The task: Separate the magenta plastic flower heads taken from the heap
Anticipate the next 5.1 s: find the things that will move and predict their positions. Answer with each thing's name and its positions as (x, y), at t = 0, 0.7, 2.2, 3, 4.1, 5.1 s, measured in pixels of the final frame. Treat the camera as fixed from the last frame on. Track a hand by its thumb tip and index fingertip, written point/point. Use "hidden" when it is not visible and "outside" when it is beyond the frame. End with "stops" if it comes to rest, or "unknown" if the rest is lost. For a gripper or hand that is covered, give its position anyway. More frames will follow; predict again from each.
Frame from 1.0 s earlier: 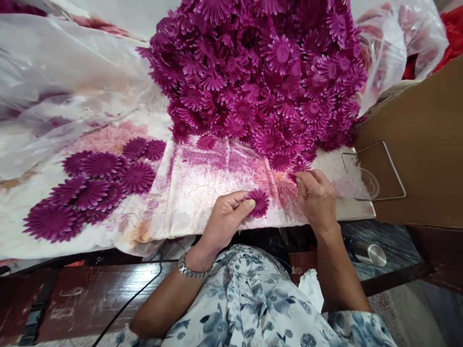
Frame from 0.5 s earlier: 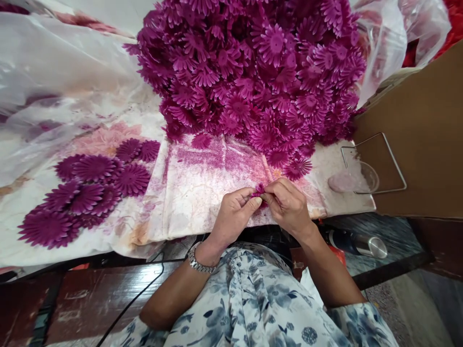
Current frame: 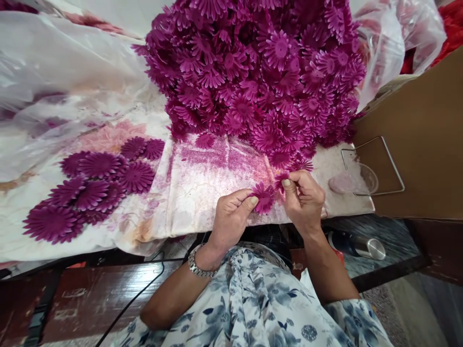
stack of magenta flower heads: (263, 199) (246, 195) (258, 197) (256, 193) (263, 196) (253, 200)
single magenta flower head: (281, 182) (295, 170) (298, 169) (298, 169) hidden hidden
left hand: (261, 198)/(260, 206) (251, 196)/(252, 200) (259, 198)/(261, 202) (258, 197)/(258, 200) (261, 199)/(263, 208) (255, 203)/(249, 216)
right hand: (286, 180)/(283, 187) (303, 167)/(296, 164) (262, 194)/(262, 189) (263, 200)/(262, 191) (279, 184)/(277, 185) (255, 199)/(256, 201)

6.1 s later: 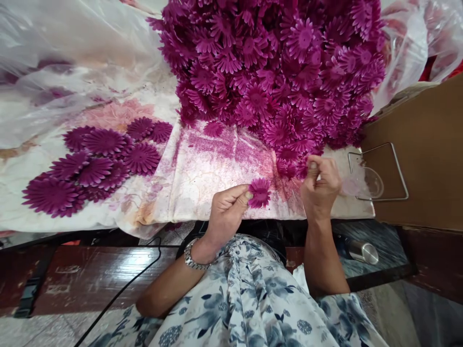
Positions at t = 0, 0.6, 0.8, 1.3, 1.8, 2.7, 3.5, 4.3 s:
stack of magenta flower heads: (259, 193) (256, 195) (251, 195) (252, 197) (254, 195) (259, 198) (259, 201) (261, 205)
left hand: (251, 193)/(257, 197) (263, 198)/(260, 200) (260, 192)/(255, 199) (259, 191)/(248, 209) (262, 194)/(253, 202) (262, 199)/(260, 208) (256, 198)/(253, 211) (261, 200)/(261, 210)
right hand: (316, 164)/(307, 162) (266, 195)/(264, 185) (274, 192)/(268, 183) (259, 201)/(260, 197) (270, 197)/(266, 189) (266, 200)/(265, 197) (268, 199)/(262, 198) (273, 201)/(268, 202)

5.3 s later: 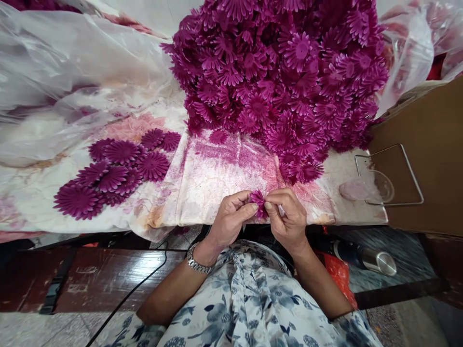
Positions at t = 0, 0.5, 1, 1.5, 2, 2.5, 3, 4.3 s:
single magenta flower head: hidden hidden (273, 200) (269, 197) (291, 202) (301, 172) hidden hidden
left hand: (262, 205)/(262, 207) (263, 201)/(256, 211) (257, 201)/(249, 210) (258, 201)/(251, 212) (254, 207)/(252, 214) (256, 201)/(258, 207) (266, 205)/(267, 210) (263, 210)/(259, 214)
right hand: (268, 202)/(264, 203) (270, 203)/(264, 204) (283, 193)/(279, 198) (286, 195)/(274, 191) (283, 194)/(284, 195) (290, 180)/(300, 166) (263, 202)/(265, 200) (267, 204)/(264, 207)

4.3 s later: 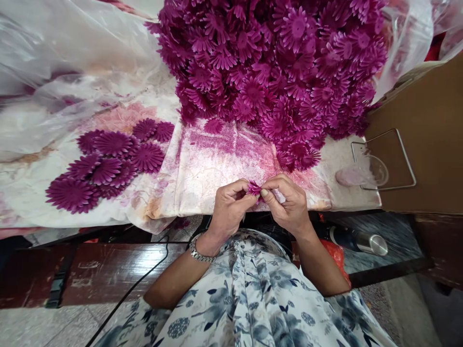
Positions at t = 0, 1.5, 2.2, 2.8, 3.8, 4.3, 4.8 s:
stack of magenta flower heads: (254, 190) (252, 189) (259, 194) (281, 191) (274, 196) (278, 203) (274, 204)
left hand: (261, 197)/(257, 200) (255, 194)/(252, 202) (261, 195)/(256, 195) (289, 196)/(276, 192) (280, 196)/(275, 194) (287, 204)/(277, 205) (275, 199)/(270, 200)
right hand: (264, 191)/(261, 194) (258, 193)/(257, 190) (272, 193)/(272, 196) (286, 194)/(288, 199) (282, 197)/(283, 201) (283, 202)/(282, 208) (282, 202)/(279, 206)

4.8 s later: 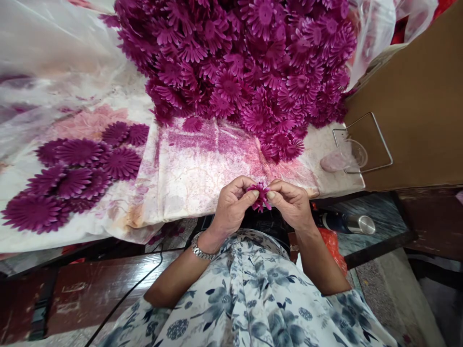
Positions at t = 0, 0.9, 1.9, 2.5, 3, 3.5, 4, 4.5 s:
stack of magenta flower heads: (260, 197) (255, 191) (258, 204) (257, 206) (258, 205) (256, 197) (255, 192) (255, 185)
left hand: (260, 191)/(256, 194) (256, 191)/(259, 193) (259, 198)/(262, 205) (259, 200)/(262, 206) (260, 202)/(264, 206) (255, 193)/(255, 195) (252, 186)/(250, 190) (248, 181)/(248, 186)
right hand: (268, 194)/(266, 199) (264, 192)/(264, 193) (263, 204)/(264, 204) (263, 204)/(265, 206) (264, 202)/(265, 207) (265, 196)/(265, 200) (273, 192)/(272, 195) (277, 187)/(276, 189)

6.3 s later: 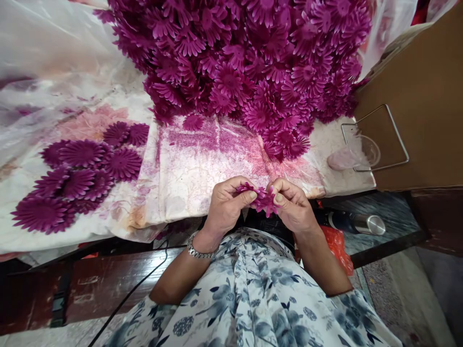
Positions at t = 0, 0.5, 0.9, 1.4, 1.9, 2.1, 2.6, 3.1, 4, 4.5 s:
stack of magenta flower heads: (250, 194) (208, 171) (243, 173) (262, 181) (259, 184) (265, 191) (261, 189) (251, 181) (256, 188) (240, 188)
single magenta flower head: (267, 201) (307, 212) (297, 149) hidden hidden hidden hidden hidden hidden hidden
single magenta flower head: hidden hidden hidden hidden hidden hidden (276, 175) (297, 149) (298, 169) hidden
left hand: (261, 194)/(255, 195) (231, 178)/(233, 176) (246, 170)/(241, 175) (266, 180)/(261, 189) (268, 186)/(266, 197) (267, 189)/(267, 202) (259, 189)/(264, 200) (251, 183)/(255, 190) (250, 189)/(256, 189) (239, 184)/(242, 195)
right hand: (276, 196)/(274, 200) (292, 194)/(290, 200) (313, 152)/(307, 147) (270, 180)/(265, 173) (267, 186)/(261, 186) (274, 184)/(269, 186) (281, 170)/(277, 173) (304, 151)/(302, 138) (263, 186)/(265, 192) (291, 167)/(288, 172)

